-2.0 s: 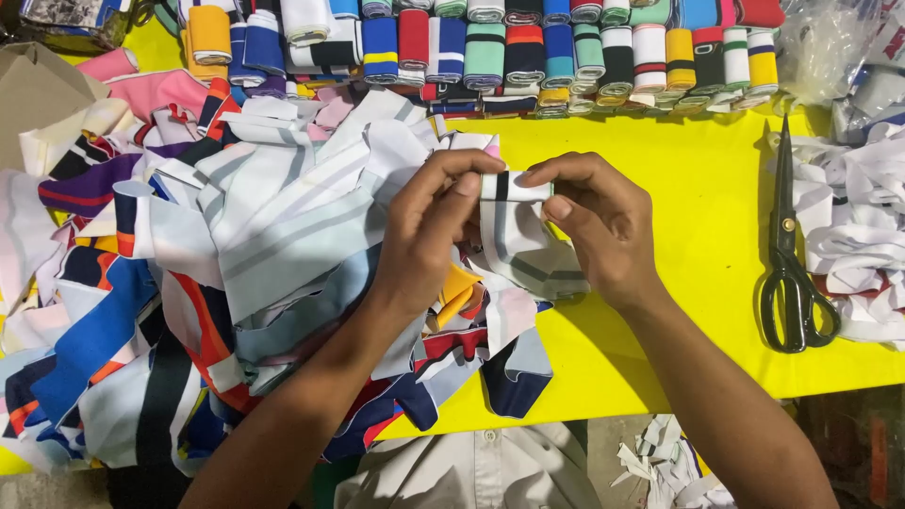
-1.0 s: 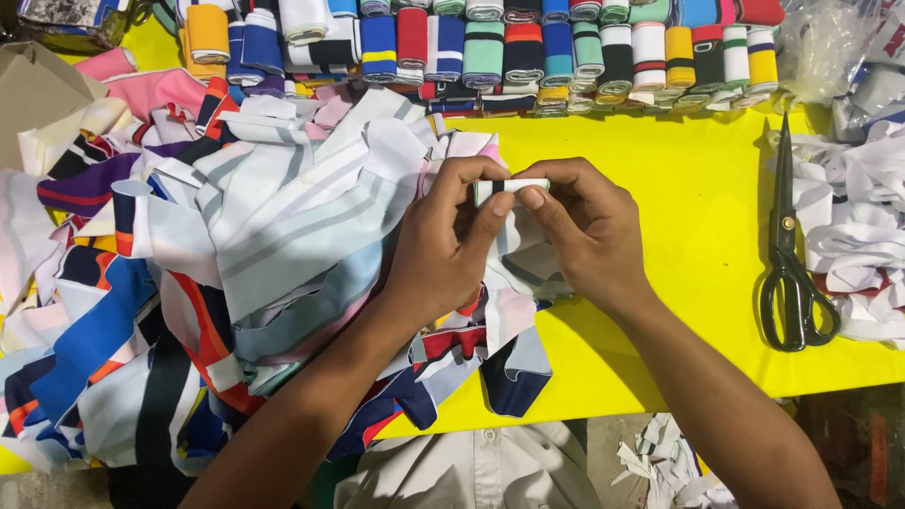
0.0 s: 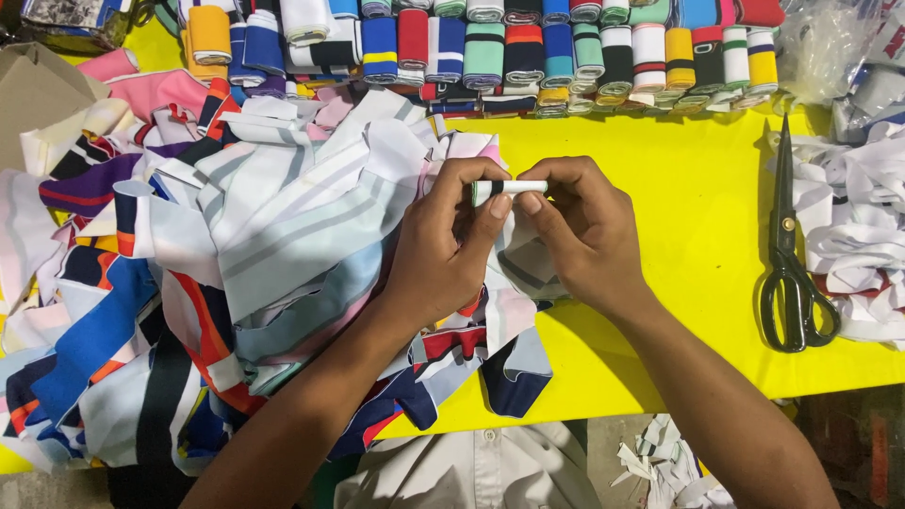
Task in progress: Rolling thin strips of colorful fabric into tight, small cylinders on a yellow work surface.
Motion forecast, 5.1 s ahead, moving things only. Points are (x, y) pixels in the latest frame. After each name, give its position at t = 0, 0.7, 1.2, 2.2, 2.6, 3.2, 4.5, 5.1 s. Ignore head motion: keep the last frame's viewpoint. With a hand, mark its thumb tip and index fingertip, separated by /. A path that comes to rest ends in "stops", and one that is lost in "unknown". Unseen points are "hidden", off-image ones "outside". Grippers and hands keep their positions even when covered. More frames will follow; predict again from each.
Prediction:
white fabric strip roll with black stripe: (511, 188) (513, 191) (507, 188) (522, 180) (671, 7) (656, 24) (513, 161) (500, 172)
left hand: (499, 201)/(501, 179) (487, 197)/(509, 181) (495, 197)/(501, 167) (538, 233)/(535, 208) (555, 269)/(572, 276) (556, 344)/(619, 316) (501, 195)/(463, 135) (483, 183)/(490, 163)
right hand: (533, 201)/(527, 176) (539, 197)/(530, 178) (536, 200)/(525, 178) (538, 190)/(537, 163) (692, 26)/(698, 2) (674, 43)/(676, 31) (528, 164)/(521, 149) (516, 187)/(505, 162)

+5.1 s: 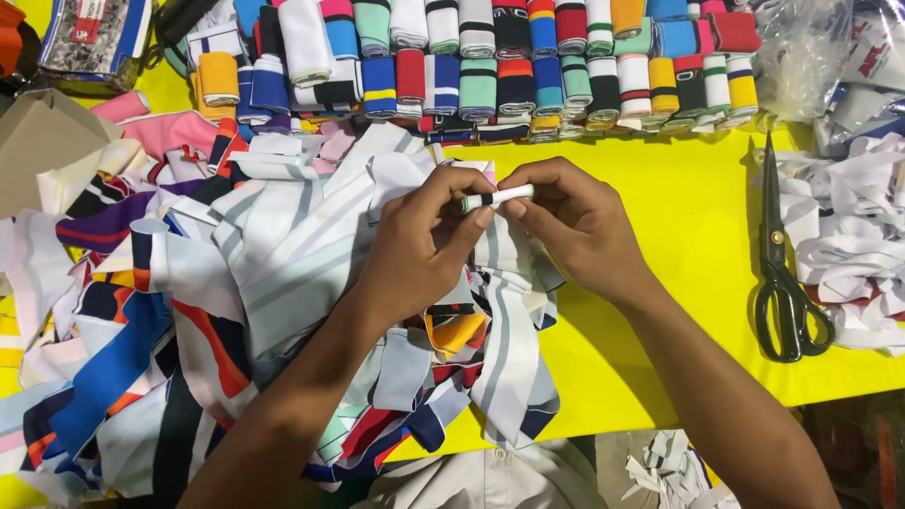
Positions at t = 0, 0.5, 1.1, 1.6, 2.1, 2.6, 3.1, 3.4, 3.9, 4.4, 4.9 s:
left hand: (482, 208)/(488, 189) (457, 198)/(486, 180) (480, 210)/(484, 193) (481, 207)/(485, 191) (469, 217)/(482, 196) (491, 217)/(490, 193) (505, 232)/(478, 167) (484, 207)/(487, 185) (477, 212)/(489, 194) (489, 215)/(486, 172) (480, 205)/(492, 185)
right hand: (514, 209)/(503, 187) (528, 211)/(514, 188) (516, 211)/(504, 191) (515, 216)/(509, 188) (519, 222)/(511, 198) (520, 213)/(512, 196) (506, 217)/(497, 189) (518, 210)/(515, 178) (517, 213)/(513, 186) (519, 209)/(509, 191) (517, 203)/(502, 161)

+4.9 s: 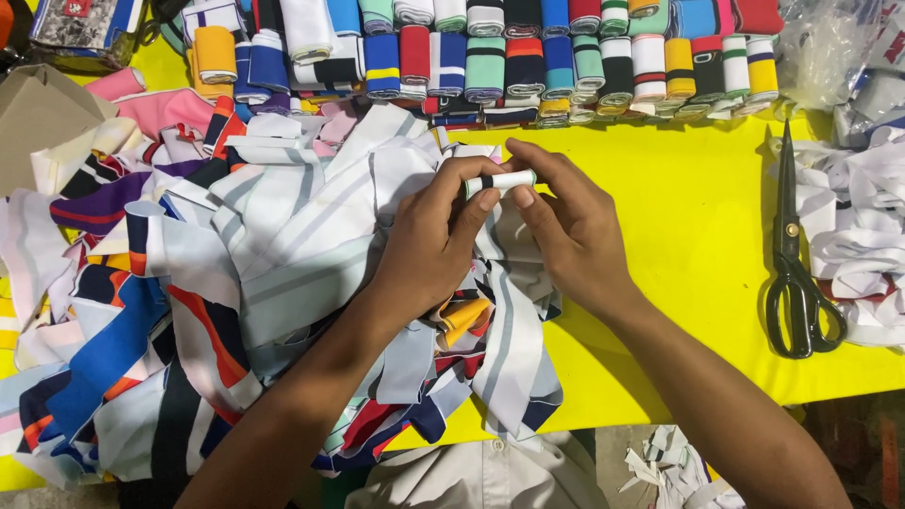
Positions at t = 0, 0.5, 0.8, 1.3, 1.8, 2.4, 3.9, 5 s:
left hand: (486, 191)/(498, 170) (477, 193)/(491, 174) (477, 193)/(496, 174) (485, 196)/(496, 160) (495, 192)/(501, 170) (489, 199)/(494, 176) (459, 190)/(484, 162) (493, 196)/(498, 171)
right hand: (524, 190)/(509, 146) (525, 200)/(519, 170) (527, 196)/(520, 175) (530, 196)/(522, 178) (523, 191)/(511, 157) (524, 198)/(516, 172) (534, 191)/(518, 178) (527, 197)/(515, 164)

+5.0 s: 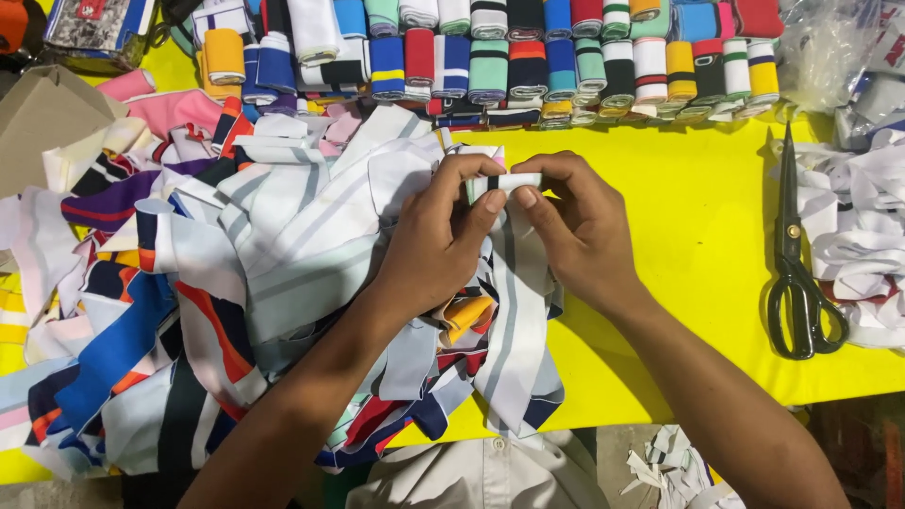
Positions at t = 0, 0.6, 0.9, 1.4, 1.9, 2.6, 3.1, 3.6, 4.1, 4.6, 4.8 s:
left hand: (497, 194)/(501, 170) (489, 201)/(492, 179) (467, 191)/(492, 173) (496, 194)/(496, 169) (492, 195)/(493, 175) (488, 203)/(499, 179) (494, 199)/(498, 175) (512, 213)/(499, 174) (497, 201)/(494, 178) (488, 197)/(499, 173) (480, 202)/(507, 179)
right hand: (530, 196)/(519, 164) (533, 197)/(523, 170) (536, 199)/(528, 179) (526, 198)/(513, 171) (531, 198)/(516, 172) (533, 199)/(525, 174) (536, 200)/(525, 178) (522, 212)/(508, 181) (534, 195)/(519, 169) (536, 196)/(528, 170) (534, 203)/(529, 178)

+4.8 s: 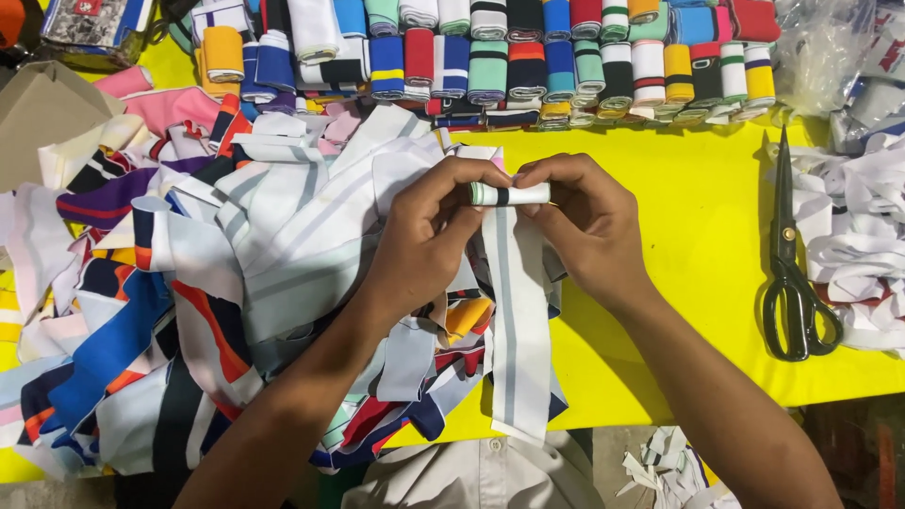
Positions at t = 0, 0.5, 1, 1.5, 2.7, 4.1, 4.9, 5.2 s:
left hand: (479, 202)/(506, 179) (496, 198)/(498, 173) (512, 220)/(493, 162) (495, 199)/(493, 177) (486, 212)/(494, 166) (487, 203)/(486, 181) (492, 197)/(497, 178) (504, 205)/(502, 171)
right hand: (532, 204)/(528, 179) (531, 197)/(527, 176) (522, 204)/(509, 168) (528, 197)/(517, 166) (536, 205)/(524, 183) (527, 205)/(518, 170) (526, 204)/(518, 187) (527, 198)/(519, 173)

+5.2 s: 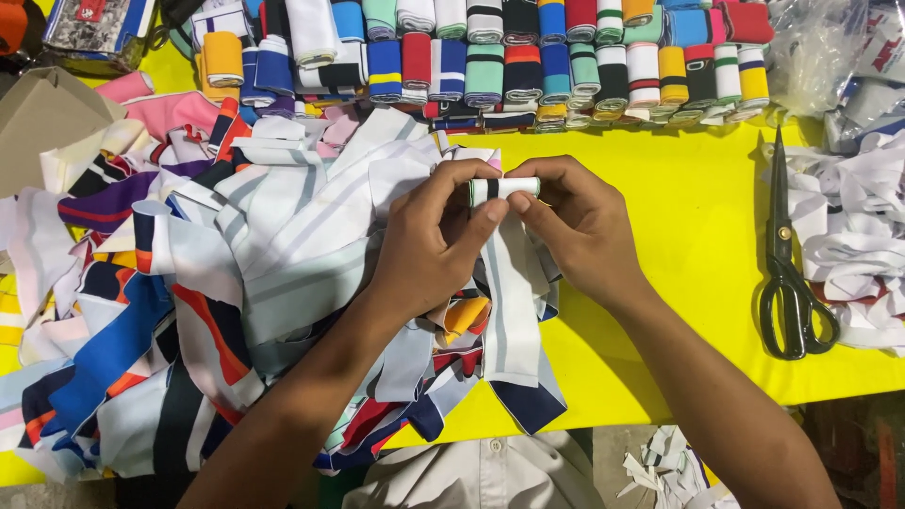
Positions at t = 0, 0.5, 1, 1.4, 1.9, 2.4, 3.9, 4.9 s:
left hand: (500, 206)/(498, 172) (492, 205)/(497, 174) (488, 208)/(494, 180) (488, 196)/(486, 159) (496, 202)/(495, 171) (490, 200)/(488, 178) (485, 198)/(493, 170) (499, 245)/(496, 144)

